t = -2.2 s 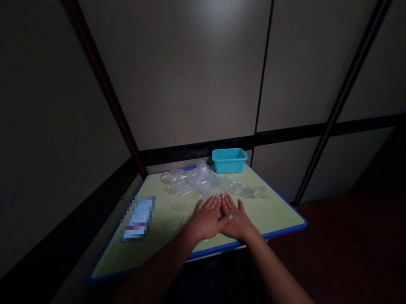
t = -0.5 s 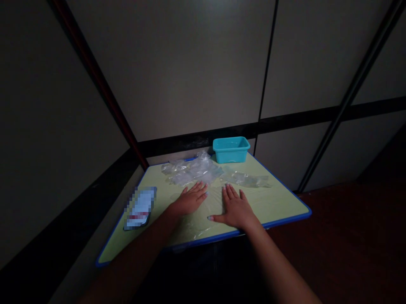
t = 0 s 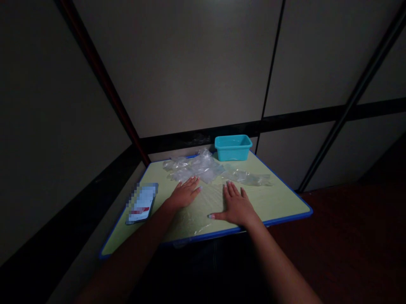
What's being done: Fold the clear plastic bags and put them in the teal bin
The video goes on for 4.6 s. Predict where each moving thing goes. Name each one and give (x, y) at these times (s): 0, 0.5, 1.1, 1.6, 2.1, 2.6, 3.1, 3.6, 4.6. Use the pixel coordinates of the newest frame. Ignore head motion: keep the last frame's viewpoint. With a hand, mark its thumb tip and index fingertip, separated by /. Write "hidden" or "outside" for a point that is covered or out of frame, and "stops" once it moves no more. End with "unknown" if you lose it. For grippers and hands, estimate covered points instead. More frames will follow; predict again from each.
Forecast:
left hand: (200, 189)/(200, 180) (196, 188)/(198, 179) (197, 188)/(199, 179) (197, 188)/(199, 178) (236, 206)/(228, 189) (218, 202)/(213, 191) (195, 202)/(192, 191) (182, 199)/(178, 190) (195, 216)/(188, 197)
right hand: (212, 212)/(225, 185) (193, 209)/(199, 190) (210, 195)/(216, 181) (211, 200)/(218, 182) (220, 206)/(216, 188) (215, 203)/(220, 183) (210, 205)/(219, 182) (215, 197)/(217, 181) (221, 197)/(215, 185)

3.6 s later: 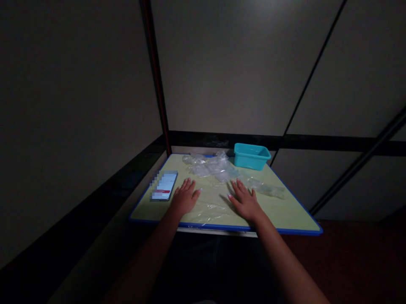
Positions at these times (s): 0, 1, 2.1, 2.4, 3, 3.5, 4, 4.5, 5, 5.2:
left hand: (198, 190)/(195, 182) (208, 208)/(203, 190) (239, 209)/(223, 194) (220, 212)/(209, 195) (197, 215)/(188, 197) (201, 234)/(191, 199) (197, 232)/(192, 199) (192, 229)/(191, 198) (191, 227)/(193, 203) (189, 226)/(194, 206)
right hand: (229, 195)/(231, 182) (233, 197)/(229, 186) (232, 197)/(230, 186) (232, 197)/(230, 185) (232, 194)/(231, 182) (201, 220)/(203, 198) (207, 220)/(214, 200) (224, 230)/(229, 204) (230, 231)/(230, 204) (232, 229)/(230, 208)

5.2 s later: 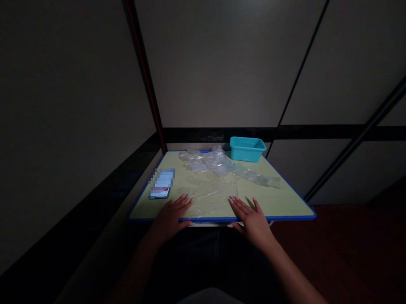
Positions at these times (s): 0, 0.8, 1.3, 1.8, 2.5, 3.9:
clear plastic bag: (208, 200) (211, 200) (215, 199) (213, 191) stops
left hand: (189, 221)/(194, 201) (187, 221)/(198, 213) (198, 197)/(202, 201) (200, 176)/(201, 181) (204, 186)/(201, 185) (202, 172)/(201, 170)
right hand: (232, 221)/(228, 201) (237, 221)/(228, 212) (235, 206)/(232, 209) (233, 192)/(234, 199) (231, 190)/(232, 196) (230, 188)/(232, 191)

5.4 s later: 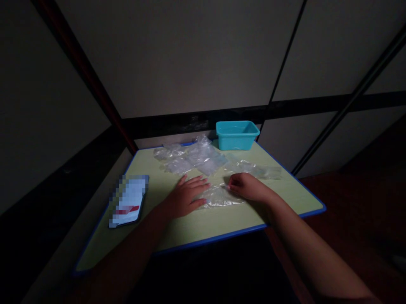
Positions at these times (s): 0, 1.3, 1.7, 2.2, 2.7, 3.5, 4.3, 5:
left hand: (205, 201)/(211, 187) (207, 204)/(212, 190) (210, 209)/(216, 190) (210, 210)/(216, 191) unknown
right hand: (229, 187)/(230, 190) (230, 187)/(230, 188) (229, 187)/(230, 188) (237, 184)/(232, 183) (237, 184)/(232, 183) (234, 184)/(237, 187) (234, 182)/(234, 183) (231, 180)/(232, 181)

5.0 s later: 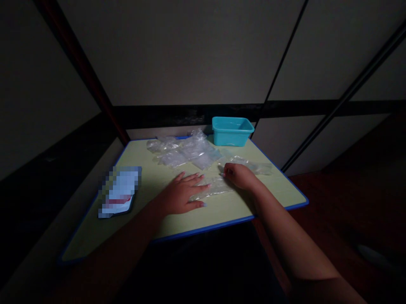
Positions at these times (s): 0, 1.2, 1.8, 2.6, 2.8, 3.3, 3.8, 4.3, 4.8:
clear plastic bag: (208, 186) (207, 185) (201, 188) (203, 187) (204, 187) (203, 187) (200, 187) (190, 190) (191, 191)
left hand: (204, 206)/(210, 186) (206, 209)/(211, 185) (205, 220)/(210, 187) unknown
right hand: (225, 175)/(226, 175) (228, 168)/(227, 169) (201, 207)/(200, 186) (220, 209)/(221, 188) (224, 206)/(227, 188) (210, 194)/(211, 178) (218, 189)/(217, 174) (218, 189)/(218, 175) (214, 191)/(217, 174)

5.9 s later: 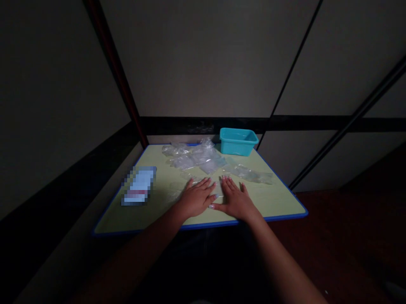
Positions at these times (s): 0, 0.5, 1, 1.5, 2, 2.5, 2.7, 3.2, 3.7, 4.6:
left hand: (215, 196)/(217, 185) (214, 198)/(217, 186) (224, 200)/(223, 184) (242, 195)/(227, 181) (236, 198)/(223, 183) (224, 202)/(215, 184) (220, 204)/(210, 184) (200, 204)/(192, 186) (188, 204)/(177, 189) (178, 203)/(161, 190)
right hand: (213, 203)/(222, 178) (220, 207)/(223, 181) (220, 207)/(223, 182) (227, 206)/(224, 184) (226, 207)/(224, 183) (221, 207)/(224, 181) (221, 207)/(224, 181) (219, 209)/(224, 181) (219, 210)/(224, 181) unknown

